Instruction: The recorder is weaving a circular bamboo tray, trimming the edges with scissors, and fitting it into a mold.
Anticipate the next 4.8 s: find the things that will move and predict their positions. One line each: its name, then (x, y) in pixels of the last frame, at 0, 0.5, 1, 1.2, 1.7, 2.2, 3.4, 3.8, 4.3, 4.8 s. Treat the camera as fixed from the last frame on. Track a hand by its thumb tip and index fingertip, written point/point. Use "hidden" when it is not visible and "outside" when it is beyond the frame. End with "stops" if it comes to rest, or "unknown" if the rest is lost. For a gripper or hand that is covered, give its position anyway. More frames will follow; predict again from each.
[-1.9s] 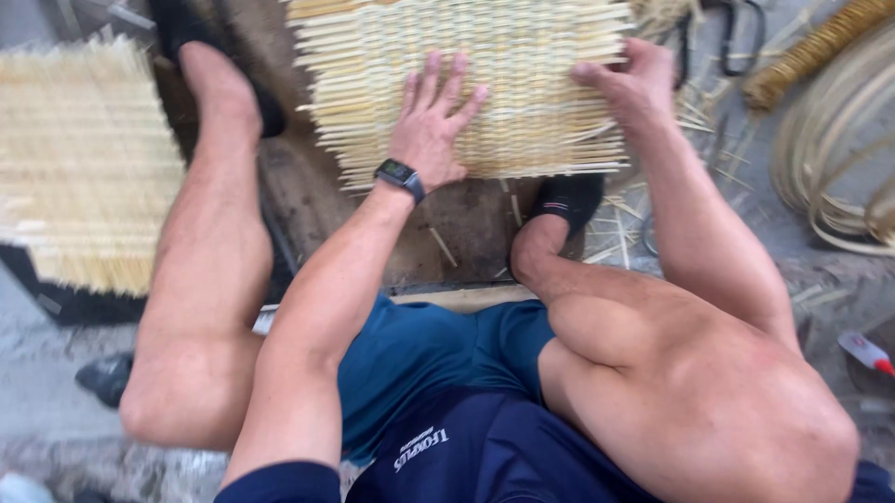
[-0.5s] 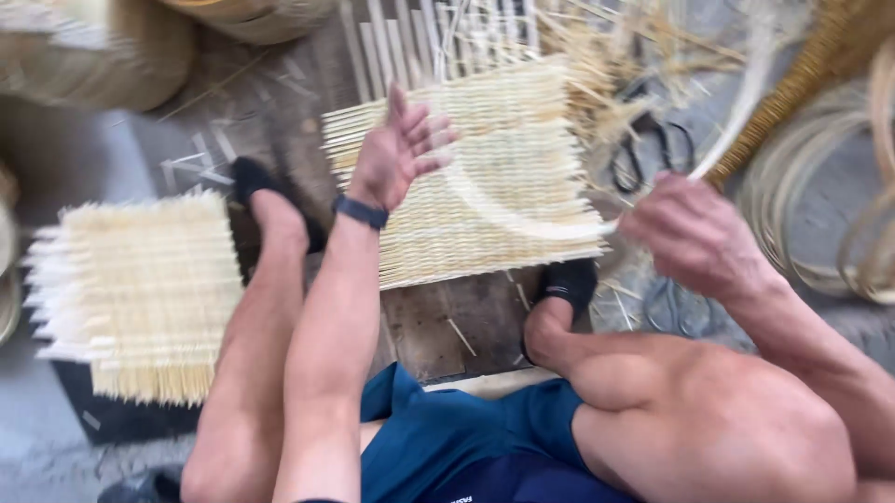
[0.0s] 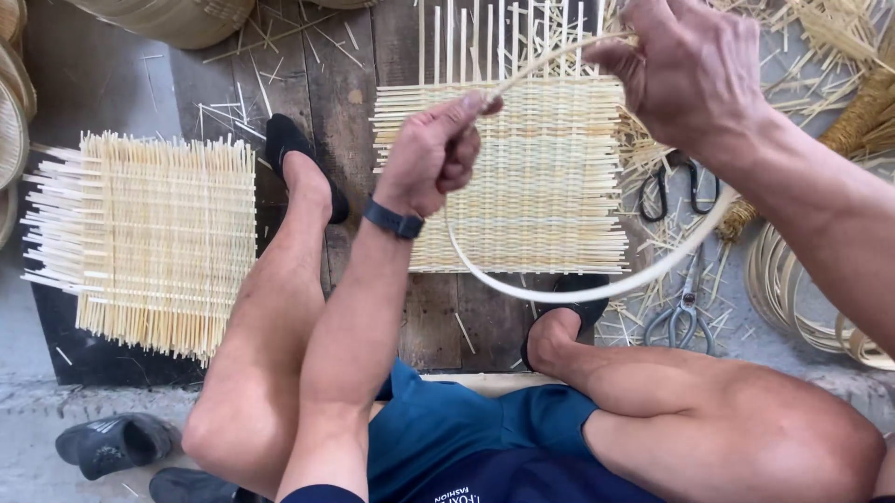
woven bamboo mat: (503, 175) (503, 175) (503, 175) (503, 175) (503, 175) (503, 175) (503, 175) (503, 175) (509, 142) (512, 141)
thin bamboo hoop: (587, 168) (597, 204) (536, 70) (530, 108) (511, 115) (506, 140) (511, 143) stops
left hand: (468, 95)/(495, 114) (502, 93)/(494, 145) (367, 84)/(395, 118) (379, 77)/(400, 104) (383, 103)/(401, 98) (418, 136)/(409, 132) (428, 145)/(420, 139) (419, 148)/(412, 143) (437, 118)/(429, 115) (472, 79)/(465, 87)
right hand: (588, 88)/(653, 38) (520, 121)/(602, 115) (702, 29)/(656, 58) (693, 53)/(654, 91) (616, 99)/(620, 89) (601, 131)/(605, 119) (597, 140)/(601, 133) (593, 142)/(597, 133) (506, 199)/(542, 118) (488, 199)/(486, 167)

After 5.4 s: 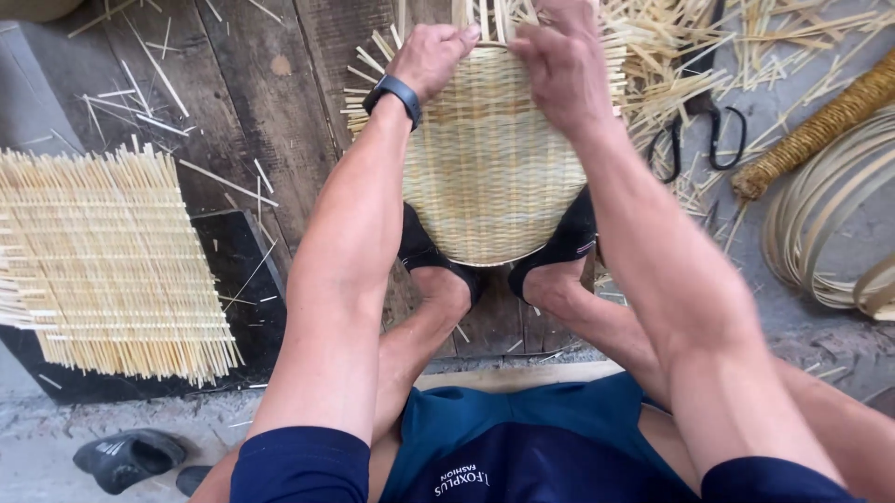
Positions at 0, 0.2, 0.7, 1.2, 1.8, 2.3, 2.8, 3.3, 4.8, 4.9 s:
woven bamboo mat: (492, 151) (497, 146) (496, 149) (497, 109) (480, 147) (507, 142) (499, 155) (496, 142) (508, 150) (508, 150)
thin bamboo hoop: (492, 154) (497, 149) (496, 152) (497, 109) (479, 148) (507, 142) (499, 155) (496, 142) (509, 150) (510, 150)
large black scissors: (698, 98) (698, 98) (698, 98) (698, 98) (698, 98) (698, 98) (685, 113) (766, 150) (626, 94) (641, 103)
left hand: (476, 26)/(463, 60) (479, 19)/(463, 63) (400, 75)/(397, 112) (374, 112)/(369, 107) (353, 135)/(380, 131) (382, 133)/(379, 125) (532, 198)/(502, 95) (492, 211)/(562, 127) (565, 139)/(474, 122) (571, 158)/(487, 113)
right hand: (530, 20)/(529, 26) (565, 54)/(571, 87) (580, 42)/(571, 107) (830, 37)/(847, 46) (596, 152)/(600, 156) (642, 150)/(620, 134) (661, 180)/(704, 150) (718, 181)/(730, 201) (649, 100)/(680, 99) (678, 114)/(697, 122)

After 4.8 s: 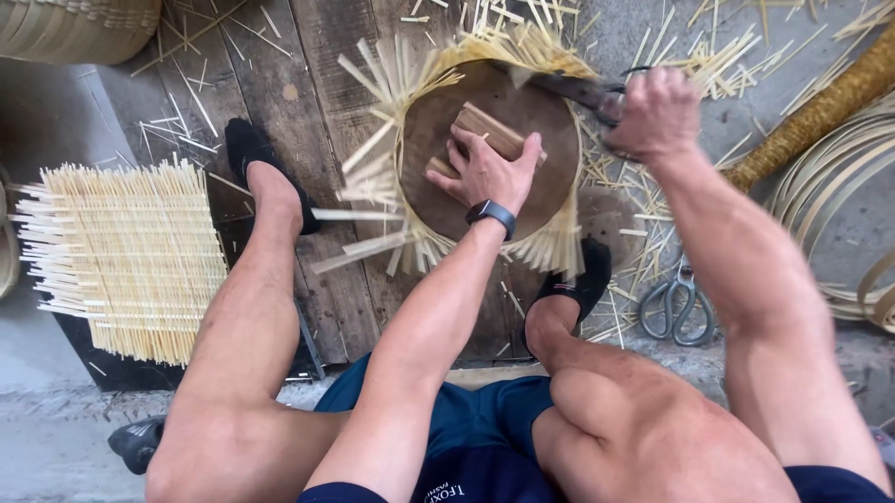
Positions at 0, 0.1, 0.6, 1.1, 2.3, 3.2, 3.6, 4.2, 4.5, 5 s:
large black scissors: (598, 98) (618, 106) (620, 100) (611, 96) (586, 93) (595, 102) (581, 86) (592, 101) (586, 123) (560, 91)
left hand: (533, 141)/(448, 131) (540, 158)/(459, 122) (535, 188)/(476, 119) (517, 209)/(494, 125) (490, 207)/(521, 154) (502, 123)/(417, 142) (517, 129)/(430, 126) (523, 172)/(454, 111) (526, 169)/(462, 106) (525, 175)/(463, 109)
right hand: (623, 102)/(653, 99) (656, 114)/(677, 120) (658, 114)/(678, 118) (654, 104)/(676, 112) (611, 114)/(646, 86) (635, 115)/(653, 123) (605, 111)/(639, 97) (634, 113)/(653, 117) (600, 140)/(641, 125) (593, 117)/(622, 93)

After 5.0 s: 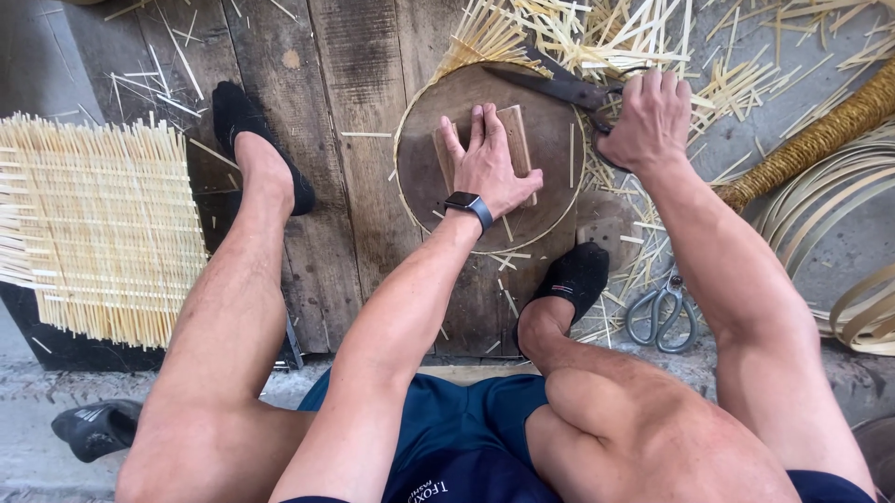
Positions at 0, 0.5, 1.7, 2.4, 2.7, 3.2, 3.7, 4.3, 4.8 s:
thin bamboo hoop: (489, 158) (486, 161) (473, 155) (473, 158) (472, 153) (475, 149) (478, 154) (487, 148) (488, 138)
round wooden mold: (489, 158) (486, 161) (473, 155) (473, 158) (472, 153) (477, 151) (478, 154) (487, 148) (488, 138)
large black scissors: (580, 94) (576, 96) (599, 99) (663, 71) (716, 82) stops
left hand: (540, 177)/(484, 102) (524, 199)/(507, 113) (470, 220)/(520, 182) (478, 218)/(514, 210) (502, 72)/(500, 47) (539, 79)/(528, 68) (392, 122)/(387, 117) (409, 190)/(425, 197) (431, 195)/(433, 189)
right hand: (608, 123)/(640, 101) (601, 109)/(635, 91) (641, 112)/(657, 113) (677, 89)/(698, 116) (689, 141)/(759, 104) (558, 152)/(563, 153) (550, 195)/(557, 203) (565, 188)/(563, 194) (554, 185)/(556, 180)

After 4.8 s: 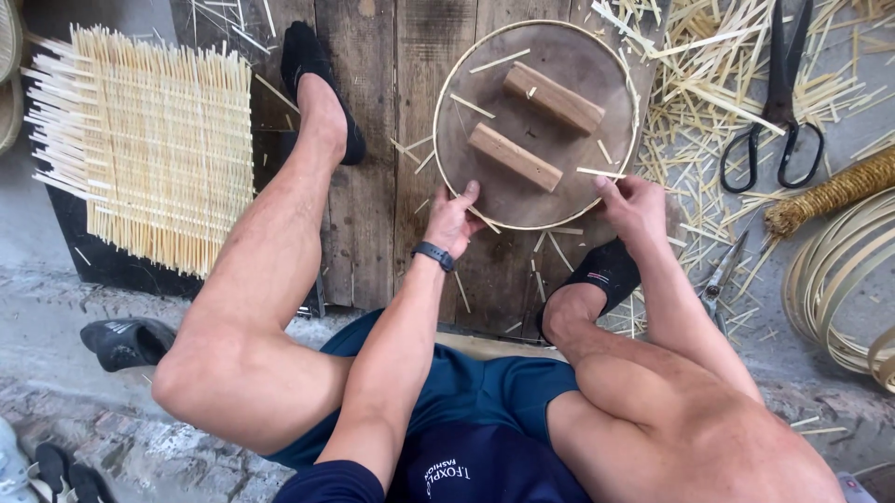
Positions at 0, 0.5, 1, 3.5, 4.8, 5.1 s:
woven bamboo mat: hidden (605, 65) (571, 58) hidden hidden hidden
thin bamboo hoop: (537, 126) (613, 77) (573, 58) hidden hidden hidden
round wooden mold: (537, 126) (612, 102) (618, 139) (560, 136) (553, 127) hidden
woven bamboo mat: (159, 148) (159, 148) (159, 148) (159, 148) (303, 158) (547, 135)
left hand: (470, 176)/(471, 173) (537, 146)/(527, 84) (500, 84)/(499, 44) outside (254, 254)/(266, 199) (495, 245)/(517, 213)
right hand: (594, 181)/(596, 178) (544, 137)/(581, 99) (612, 190)/(624, 145) (616, 211)/(596, 224) (643, 198)/(616, 205) (678, 153)/(661, 145)

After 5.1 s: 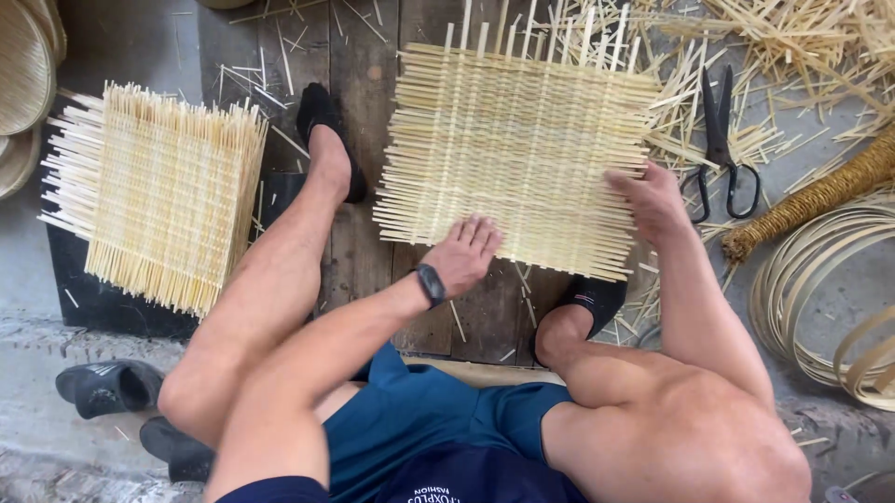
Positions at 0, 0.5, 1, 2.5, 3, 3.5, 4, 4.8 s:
woven bamboo mat: (517, 156) (513, 143) (516, 137) (503, 150) stops
thin bamboo hoop: hidden hidden hidden outside (608, 151) (603, 225) (616, 227) (531, 96)
left hand: (476, 257)/(495, 227) (462, 185)/(429, 139) (459, 178)/(430, 144) (488, 247)/(513, 179) (491, 47)/(525, 78) (501, 93)/(536, 157) (506, 89)/(527, 155) (386, 90)/(407, 127)
right hand: (626, 168)/(612, 165) (596, 161)/(607, 147) (598, 158)/(608, 151) (888, 341)/outside (699, 282)/(690, 260) (543, 148)/(601, 114) (558, 112)/(601, 116) (703, 58)/(653, 84)

